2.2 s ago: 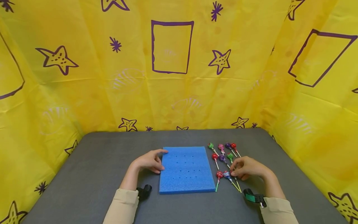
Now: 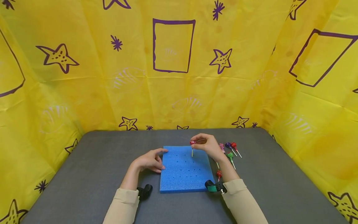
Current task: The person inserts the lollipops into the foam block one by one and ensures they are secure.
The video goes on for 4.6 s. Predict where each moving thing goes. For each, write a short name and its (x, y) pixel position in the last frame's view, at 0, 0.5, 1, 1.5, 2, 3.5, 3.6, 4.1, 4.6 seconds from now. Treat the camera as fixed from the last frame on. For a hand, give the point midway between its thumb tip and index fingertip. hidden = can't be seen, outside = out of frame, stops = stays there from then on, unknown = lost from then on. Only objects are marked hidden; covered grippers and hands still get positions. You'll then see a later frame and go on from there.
red lollipop with yellow stick: (192, 146) (182, 146) (178, 147) (177, 148) (176, 148) (180, 147) stops
right hand: (190, 144) (179, 144) (175, 145) (174, 147) (174, 147) (196, 141) (200, 141) (219, 151) (225, 165)

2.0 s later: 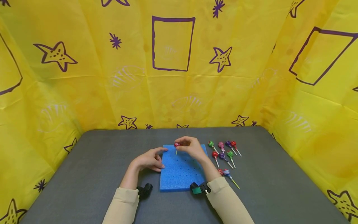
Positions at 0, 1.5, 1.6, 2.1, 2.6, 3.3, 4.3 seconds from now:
right hand: (174, 146) (196, 140) (200, 140) (219, 150) (225, 164) (225, 171) (224, 173)

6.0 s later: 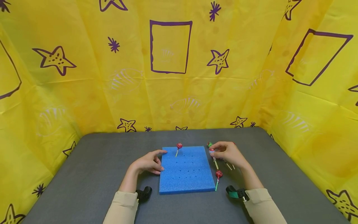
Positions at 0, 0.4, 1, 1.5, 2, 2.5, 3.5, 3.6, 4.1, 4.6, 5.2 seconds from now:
blue and pink lollipop: (213, 156) (207, 151) (199, 150) (192, 147) (189, 147) (187, 147) stops
right hand: (209, 154) (203, 149) (195, 147) (190, 145) (186, 145) (184, 146) (183, 148) (183, 148) (182, 147) (184, 146) (188, 145)

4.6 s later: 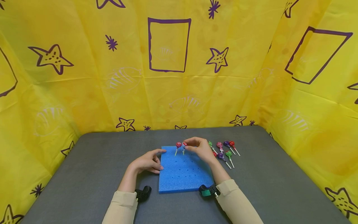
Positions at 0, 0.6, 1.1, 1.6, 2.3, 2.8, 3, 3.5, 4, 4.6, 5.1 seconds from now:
red lollipop with green stick: (218, 176) (218, 176) (218, 176) (218, 176) (218, 176) (218, 176) (218, 176) (218, 176) (218, 176) (220, 171) (217, 163)
right hand: (183, 146) (187, 144) (198, 145) (210, 155) (217, 167) (216, 172) (216, 172) (216, 174) (217, 174) (218, 169) (215, 162)

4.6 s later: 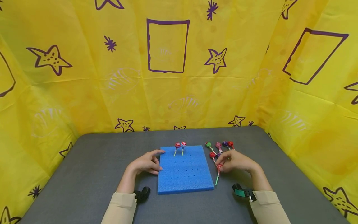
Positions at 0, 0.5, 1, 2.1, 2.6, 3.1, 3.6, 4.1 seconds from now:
red lollipop with green stick: (219, 171) (216, 164) (212, 156) (199, 147) (195, 146) (193, 146) stops
right hand: (217, 169) (214, 162) (209, 155) (196, 144) (192, 143) (189, 143) (188, 146) (188, 146)

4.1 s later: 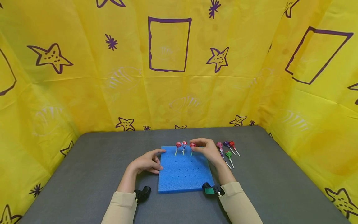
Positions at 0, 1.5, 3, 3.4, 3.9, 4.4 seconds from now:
right hand: (189, 146) (196, 142) (225, 145) (226, 150) (226, 153) (227, 153)

